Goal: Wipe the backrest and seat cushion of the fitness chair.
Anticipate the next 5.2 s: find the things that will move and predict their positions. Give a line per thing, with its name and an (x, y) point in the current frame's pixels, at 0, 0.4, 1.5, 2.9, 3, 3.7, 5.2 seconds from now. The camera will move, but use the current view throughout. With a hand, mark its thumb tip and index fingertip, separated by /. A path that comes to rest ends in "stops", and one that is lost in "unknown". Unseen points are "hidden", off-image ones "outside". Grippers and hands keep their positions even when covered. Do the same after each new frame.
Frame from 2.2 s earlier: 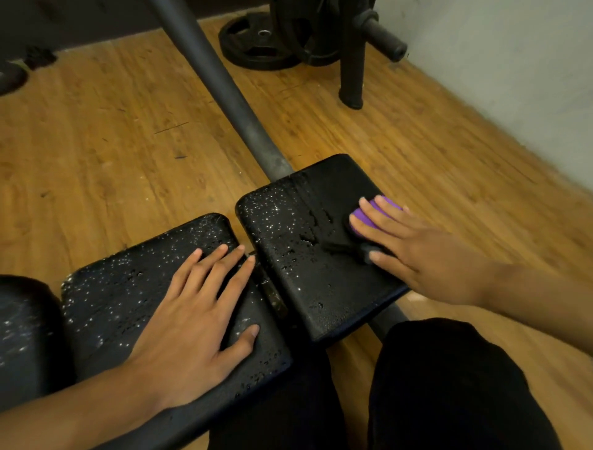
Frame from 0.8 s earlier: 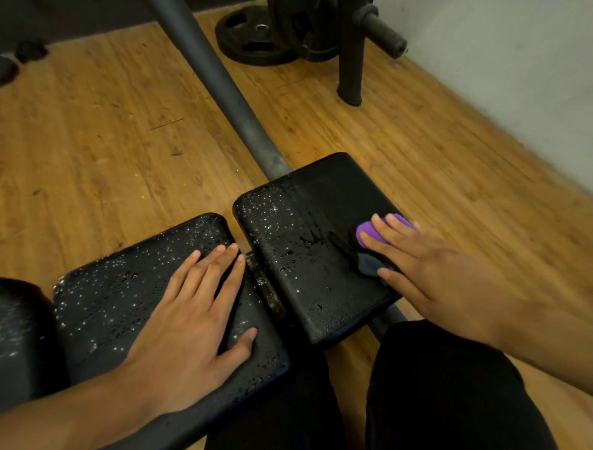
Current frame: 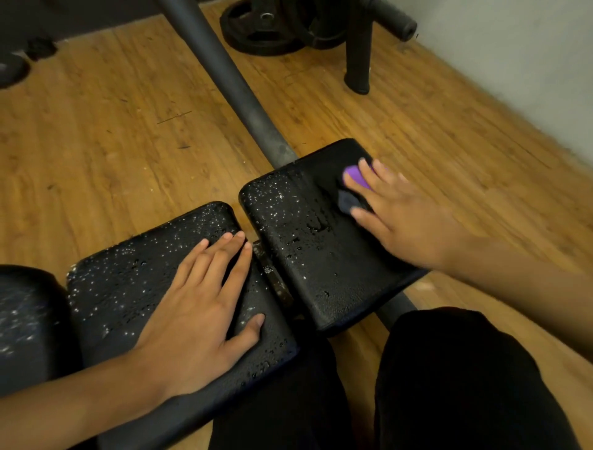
purple cleaning cloth: (356, 181) (360, 165) (314, 171) (341, 219) (318, 186) (327, 226) (310, 218)
right hand: (348, 208)/(346, 173) (361, 196)/(358, 158) (315, 196)/(305, 162) (347, 260)/(331, 213) (316, 214)/(309, 174) (330, 267)/(317, 215) (304, 255)/(296, 211)

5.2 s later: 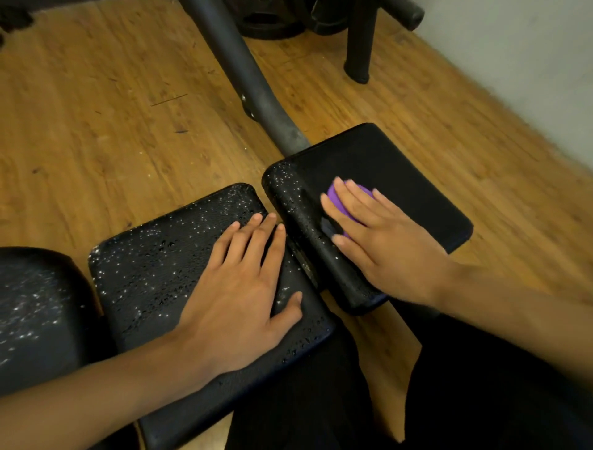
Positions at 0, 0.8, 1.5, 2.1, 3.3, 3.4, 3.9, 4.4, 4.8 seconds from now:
purple cleaning cloth: (343, 199) (338, 189) (359, 216) (338, 219) (263, 181) (267, 178) (301, 191) (310, 225) (331, 247)
left hand: (296, 291)/(275, 229) (297, 291)/(276, 229) (297, 292)/(275, 231) (299, 293)/(269, 227) (291, 289)/(254, 231) (291, 288)/(256, 227) (293, 289)/(255, 227) (290, 287)/(255, 222) (295, 287)/(259, 223)
right hand: (339, 236)/(325, 193) (336, 224)/(316, 185) (352, 266)/(335, 223) (329, 269)/(313, 224) (263, 186)/(258, 145) (267, 186)/(262, 146) (293, 231)/(282, 176) (304, 253)/(309, 188) (326, 280)/(330, 227)

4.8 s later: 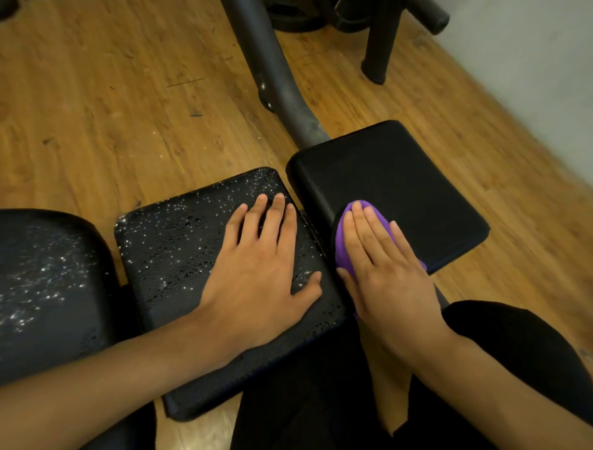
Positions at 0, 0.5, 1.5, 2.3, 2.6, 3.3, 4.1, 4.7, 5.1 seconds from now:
purple cleaning cloth: (352, 237) (331, 197) (331, 208) (328, 188) (366, 220) (348, 189) (378, 233) (340, 153) (361, 217)
right hand: (344, 268)/(352, 217) (302, 194)/(301, 145) (337, 258)/(323, 206) (334, 215)/(320, 186) (349, 263)/(350, 214) (351, 193)/(355, 162) (386, 168)/(393, 185) (316, 165)/(323, 137) (349, 263)/(331, 230)

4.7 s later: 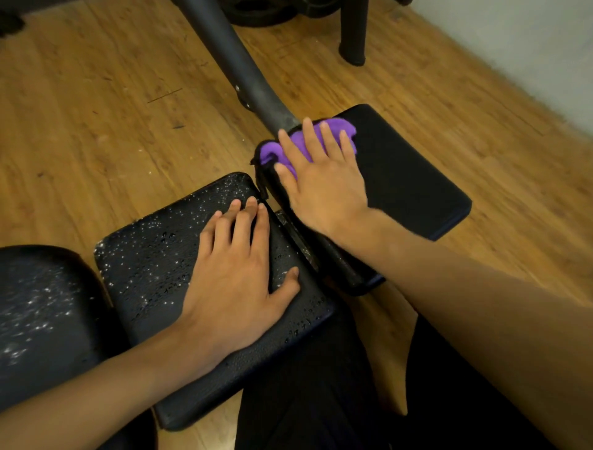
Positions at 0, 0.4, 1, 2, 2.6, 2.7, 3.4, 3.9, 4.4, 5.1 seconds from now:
purple cleaning cloth: (308, 147) (335, 209) (346, 226) (367, 132) (350, 128) (325, 119) (322, 120) hidden hidden (331, 113)
right hand: (283, 163)/(289, 133) (326, 258)/(308, 226) (343, 289)/(320, 239) (351, 136)/(356, 114) (326, 149)/(331, 116) (312, 116)/(316, 90) (295, 108)/(326, 127) (309, 95)/(339, 124) (327, 84)/(352, 118) (308, 111)/(320, 127)

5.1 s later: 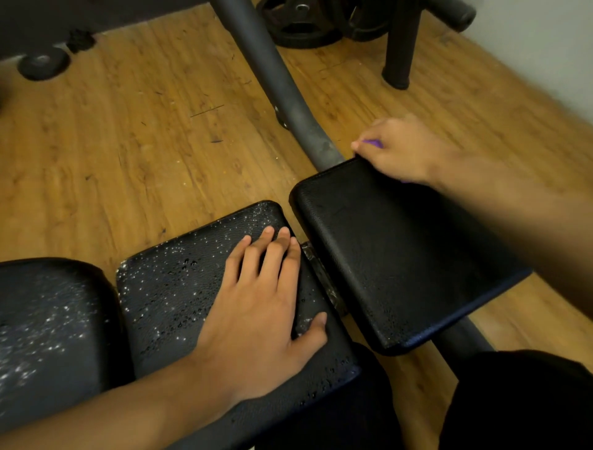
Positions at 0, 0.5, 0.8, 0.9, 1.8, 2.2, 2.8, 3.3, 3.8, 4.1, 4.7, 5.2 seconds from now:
purple cleaning cloth: (373, 144) (379, 171) (342, 156) (328, 150) (309, 172) (320, 169) (424, 168) (420, 168) (413, 166) (384, 170) (328, 177) (319, 169)
right hand: (349, 141)/(360, 158) (344, 151)/(361, 166) (271, 180)/(305, 192) (304, 167)/(332, 184) (306, 161)/(314, 172) (331, 156)/(337, 167) (363, 130)/(373, 151) (358, 118)/(380, 151) (364, 109)/(392, 148) (357, 139)/(373, 156) (317, 163)/(308, 160) (316, 163)/(312, 164)

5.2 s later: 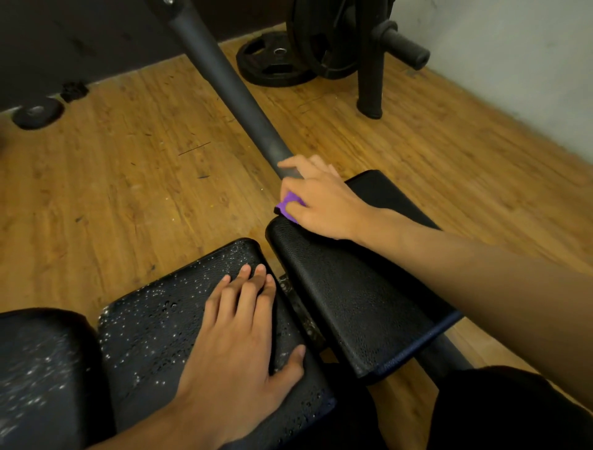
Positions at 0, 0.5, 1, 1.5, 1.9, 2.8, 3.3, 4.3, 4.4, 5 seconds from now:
purple cleaning cloth: (291, 205) (330, 207) (326, 216) (304, 214) (296, 194) (364, 192) (326, 199) (351, 403) (338, 444) (318, 447)
left hand: (297, 349)/(264, 288) (297, 348)/(262, 287) (297, 346)/(263, 286) (296, 347)/(263, 285) (297, 348)/(264, 285) (299, 349)/(267, 286) (299, 343)/(268, 283) (292, 343)/(287, 298) (288, 372)/(290, 339) outside/(224, 414)
right hand: (287, 200)/(285, 200) (301, 184)/(311, 200) (284, 195)/(304, 209) (267, 204)/(293, 222) (281, 199)/(301, 212) (324, 162)/(345, 183) (322, 216)/(316, 166) (328, 415)/(365, 368) outside/(350, 409) outside/(340, 423)

